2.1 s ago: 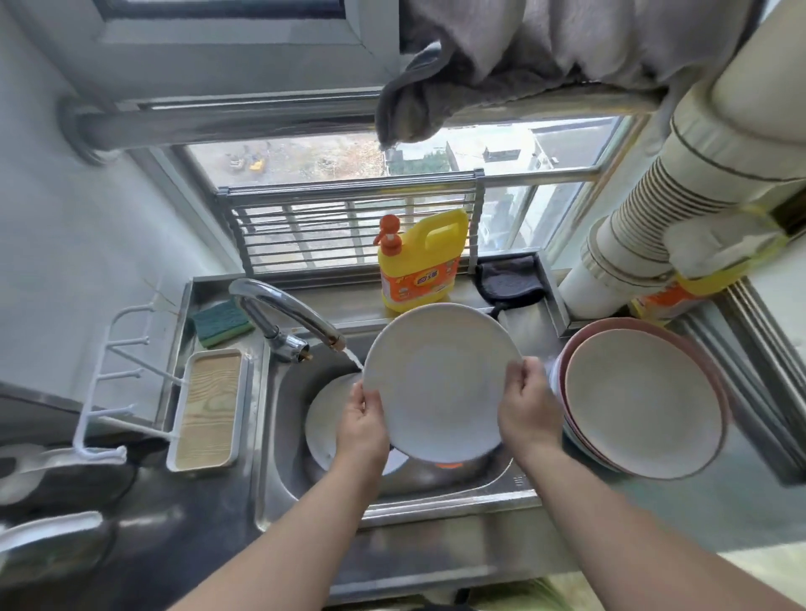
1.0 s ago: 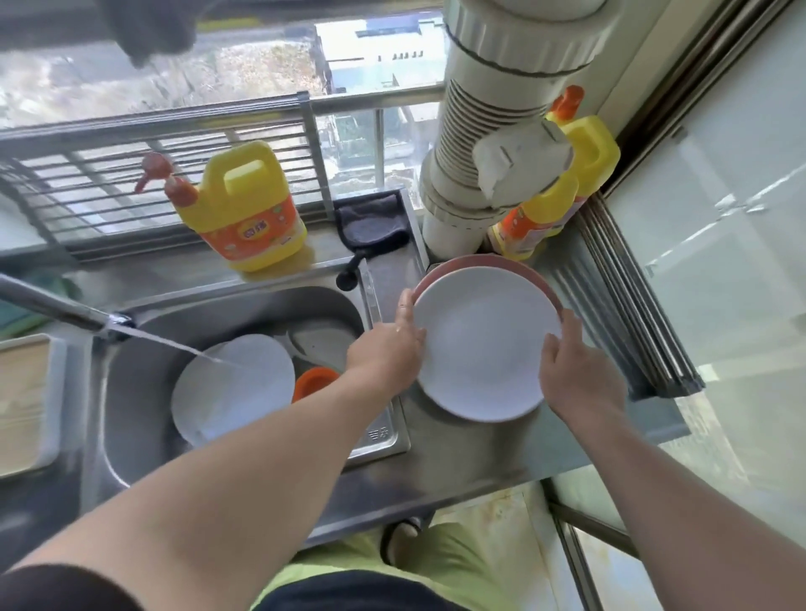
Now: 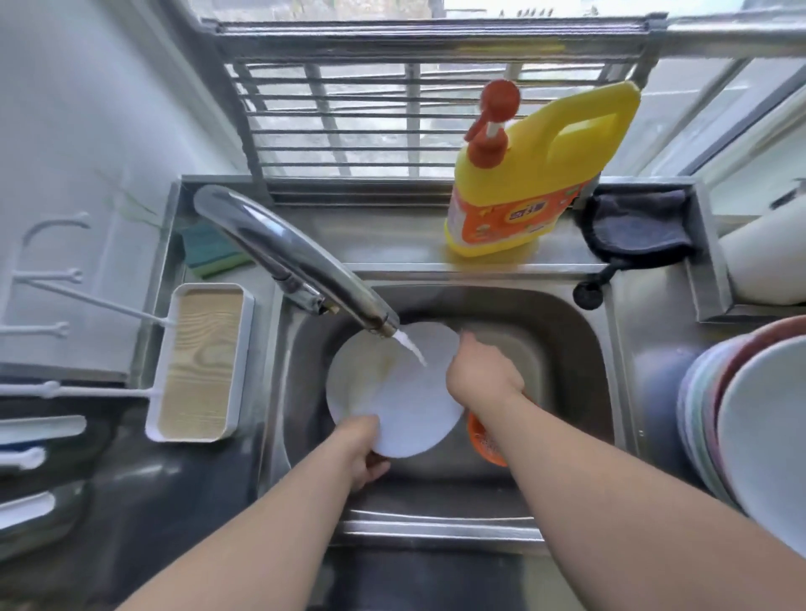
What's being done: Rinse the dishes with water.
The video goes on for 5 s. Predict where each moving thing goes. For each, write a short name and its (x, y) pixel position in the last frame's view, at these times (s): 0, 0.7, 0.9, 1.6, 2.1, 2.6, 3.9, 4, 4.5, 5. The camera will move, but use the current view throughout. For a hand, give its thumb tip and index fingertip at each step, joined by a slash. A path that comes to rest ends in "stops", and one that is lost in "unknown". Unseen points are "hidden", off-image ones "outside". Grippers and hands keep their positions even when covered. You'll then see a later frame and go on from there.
white plate: (397, 388) (433, 413) (391, 385) (525, 388) (389, 373) (457, 331) (468, 385) (479, 384) (499, 373) (452, 377)
left hand: (379, 422)/(383, 422) (357, 344)/(358, 371) (310, 326)/(310, 346) (435, 379)/(447, 388) (300, 310)/(303, 337) (355, 333)/(372, 352) (398, 436)/(404, 435) (403, 441)/(411, 449) (397, 345)/(426, 389) (406, 334)/(393, 352)
right hand: (468, 362)/(466, 340) (512, 444)/(508, 452) (470, 393)/(456, 416) (646, 351)/(637, 370) (477, 386)/(468, 407) (556, 279)/(549, 304) (576, 351)/(568, 374) (591, 353)/(576, 372) (609, 348)/(591, 390) (558, 381)/(532, 412)

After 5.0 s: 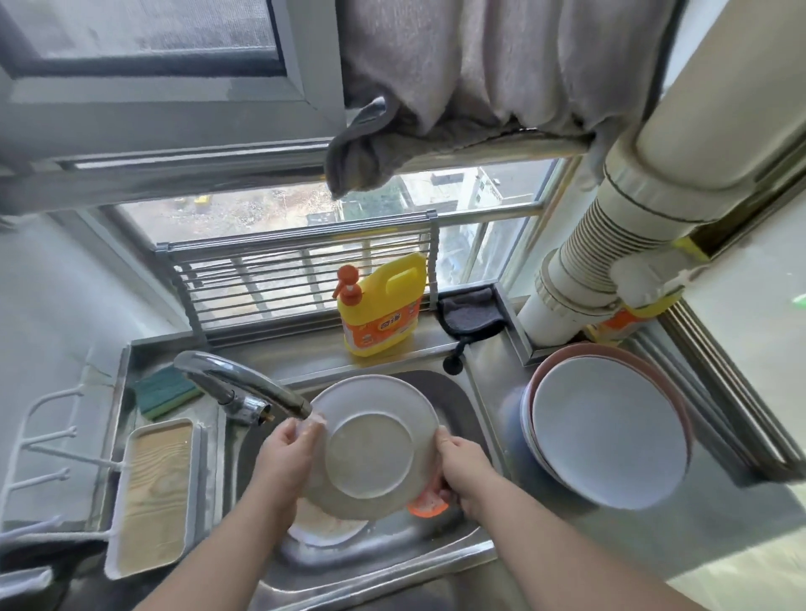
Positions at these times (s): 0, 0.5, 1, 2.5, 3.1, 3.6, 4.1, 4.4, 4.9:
white plate: (370, 447) (304, 472) (339, 455) (329, 474) (296, 489) (371, 466) (378, 452) (341, 468) (322, 444)
left hand: (323, 416)/(320, 435) (243, 443)/(283, 458) (275, 440)/(324, 453) (273, 479)/(296, 461) (171, 556)/(175, 555) (334, 441)/(356, 475) (321, 398)/(335, 425) (248, 444)/(266, 450) (255, 457)/(290, 469)
right hand: (439, 427)/(428, 455) (363, 414)/(366, 443) (361, 403)/(380, 401) (391, 454)/(374, 463) (331, 431)/(328, 428) (431, 449)/(422, 443) (437, 447)/(423, 453) (397, 433)/(393, 454) (348, 390)/(346, 393)

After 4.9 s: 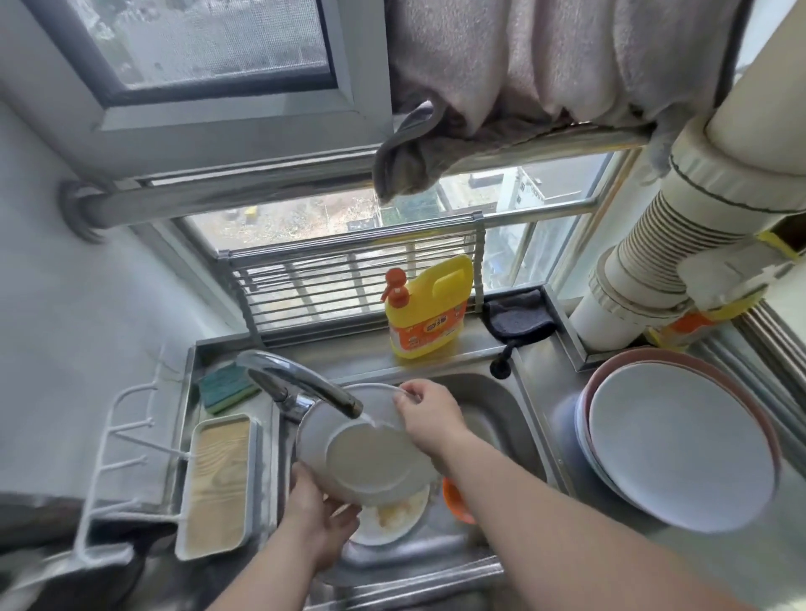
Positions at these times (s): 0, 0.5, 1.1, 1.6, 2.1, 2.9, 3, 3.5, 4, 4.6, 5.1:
white plate: (366, 446) (439, 443) (381, 478) (458, 480) (632, 436) (675, 436) stops
smaller white plate: (384, 510) (384, 510) (384, 510) (384, 510) (384, 510) (384, 510) (384, 510) (376, 481) (422, 462) (356, 467) (429, 433)
left hand: (306, 455)/(339, 469) (373, 417)/(385, 418) (325, 464)/(330, 441) (433, 529)/(444, 537) (571, 407)/(573, 408) (412, 490)/(411, 481) (371, 507)/(354, 498) (336, 510)/(330, 515) (380, 511)/(395, 515) (281, 443)/(297, 445) (361, 452)/(402, 466)
right hand: (395, 392)/(393, 395) (504, 423)/(473, 435) (435, 442)/(420, 445) (517, 415)/(508, 428) (739, 418)/(727, 398) (501, 425)/(490, 424) (457, 440)/(449, 440) (421, 446)/(428, 421) (466, 423)/(466, 435) (413, 445)/(407, 457) (466, 379)/(469, 392)

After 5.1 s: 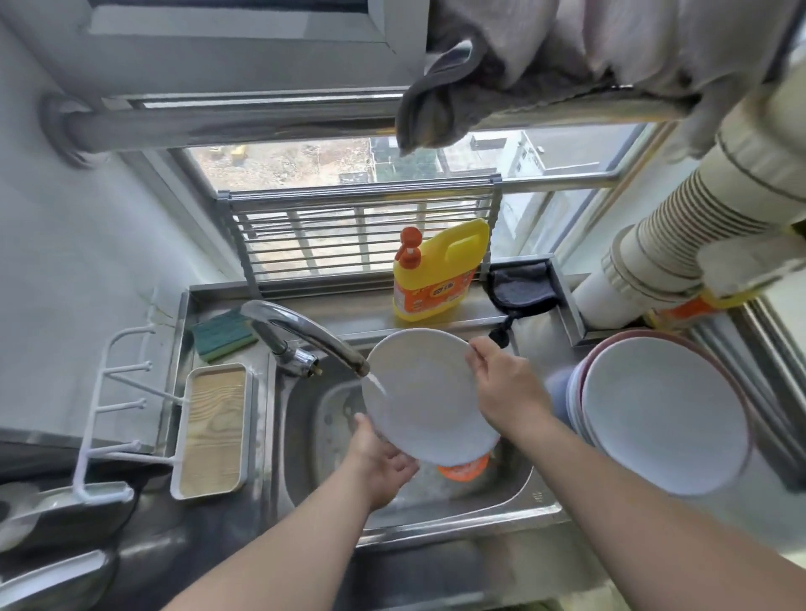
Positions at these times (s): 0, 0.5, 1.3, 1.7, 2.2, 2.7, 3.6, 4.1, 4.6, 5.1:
smaller white plate: (431, 396) (409, 439) (435, 410) (407, 434) (393, 395) (423, 401) (374, 420) (436, 421) (428, 407) (390, 398)
left hand: (359, 409)/(396, 424) (343, 415)/(363, 424) (389, 422)/(405, 430) (346, 392)/(355, 412) (341, 420)/(352, 414) (371, 445)/(372, 433) (314, 434)/(342, 446) (368, 381)/(389, 392) (366, 378)/(394, 383) (331, 408)/(354, 402)
right hand: (473, 346)/(474, 360) (475, 430)/(468, 441) (478, 351)/(475, 362) (465, 440)/(450, 449) (438, 352)/(441, 355) (489, 369)/(481, 379) (407, 373)/(409, 395) (502, 402)/(485, 407) (485, 424)/(471, 424) (441, 389)/(426, 385)

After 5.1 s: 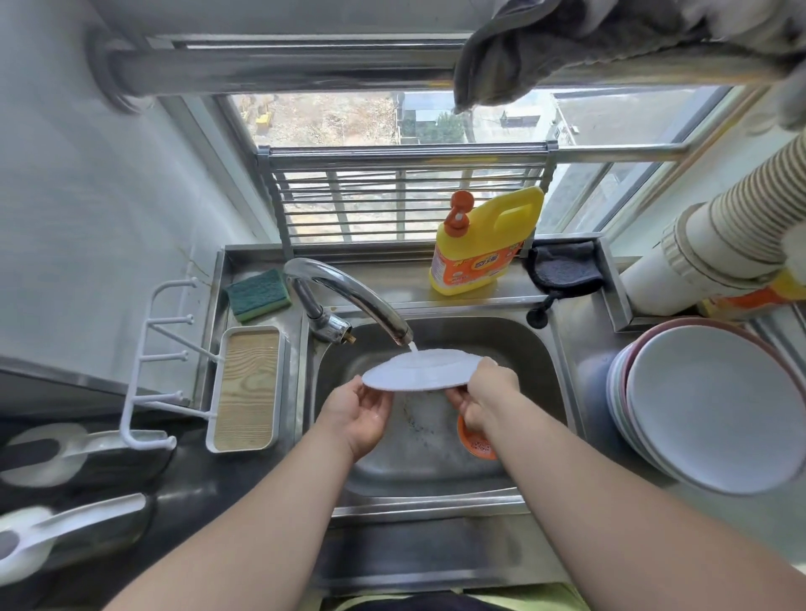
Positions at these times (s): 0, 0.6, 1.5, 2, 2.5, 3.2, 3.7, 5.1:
smaller white plate: (424, 370) (403, 403) (408, 392) (373, 401) (486, 388) (393, 387) (470, 374) (480, 386)
left hand: (363, 376)/(386, 372) (349, 418)/(372, 422) (361, 411)/(364, 404) (345, 435)/(348, 430) (413, 375)/(431, 386) (333, 360)/(348, 351) (427, 401)/(433, 393) (395, 386)/(429, 417)
right hand: (477, 365)/(461, 360) (451, 369)/(445, 389) (479, 387)/(463, 367) (414, 366)/(408, 364) (543, 376)/(545, 393) (450, 381)/(439, 384) (509, 311)/(504, 315) (536, 329)/(531, 357)

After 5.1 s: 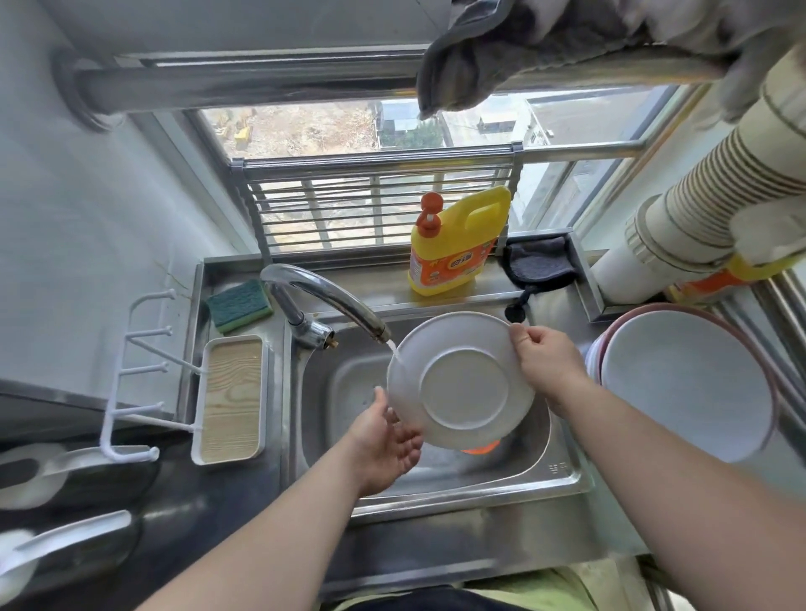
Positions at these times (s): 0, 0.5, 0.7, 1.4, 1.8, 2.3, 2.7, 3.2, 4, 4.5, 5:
smaller white plate: (461, 380) (412, 401) (389, 390) (459, 397) (475, 382) (581, 325) (685, 386) (687, 394) stops
small orange bowl: (480, 447) (480, 447) (480, 447) (480, 447) (480, 447) (480, 447) (480, 447) (480, 447) (453, 446) (451, 436) (438, 377)
left hand: (379, 386)/(414, 415) (349, 383)/(370, 391) (325, 372)/(350, 379) (404, 403)/(415, 417) (437, 433)/(450, 431) (494, 311)/(519, 339) (616, 342)/(618, 339) (534, 387)/(545, 382) (430, 443)/(436, 427) (428, 426)/(429, 417) (411, 372)/(419, 366)
right hand: (511, 322)/(509, 350) (474, 402)/(461, 387) (446, 399)/(437, 390) (518, 374)/(517, 371) (556, 341)/(531, 335) (689, 335)/(680, 359) (776, 418)/(755, 435) (750, 380)/(746, 359) (482, 433)/(476, 423) (482, 419)/(472, 411) (466, 355)/(455, 359)

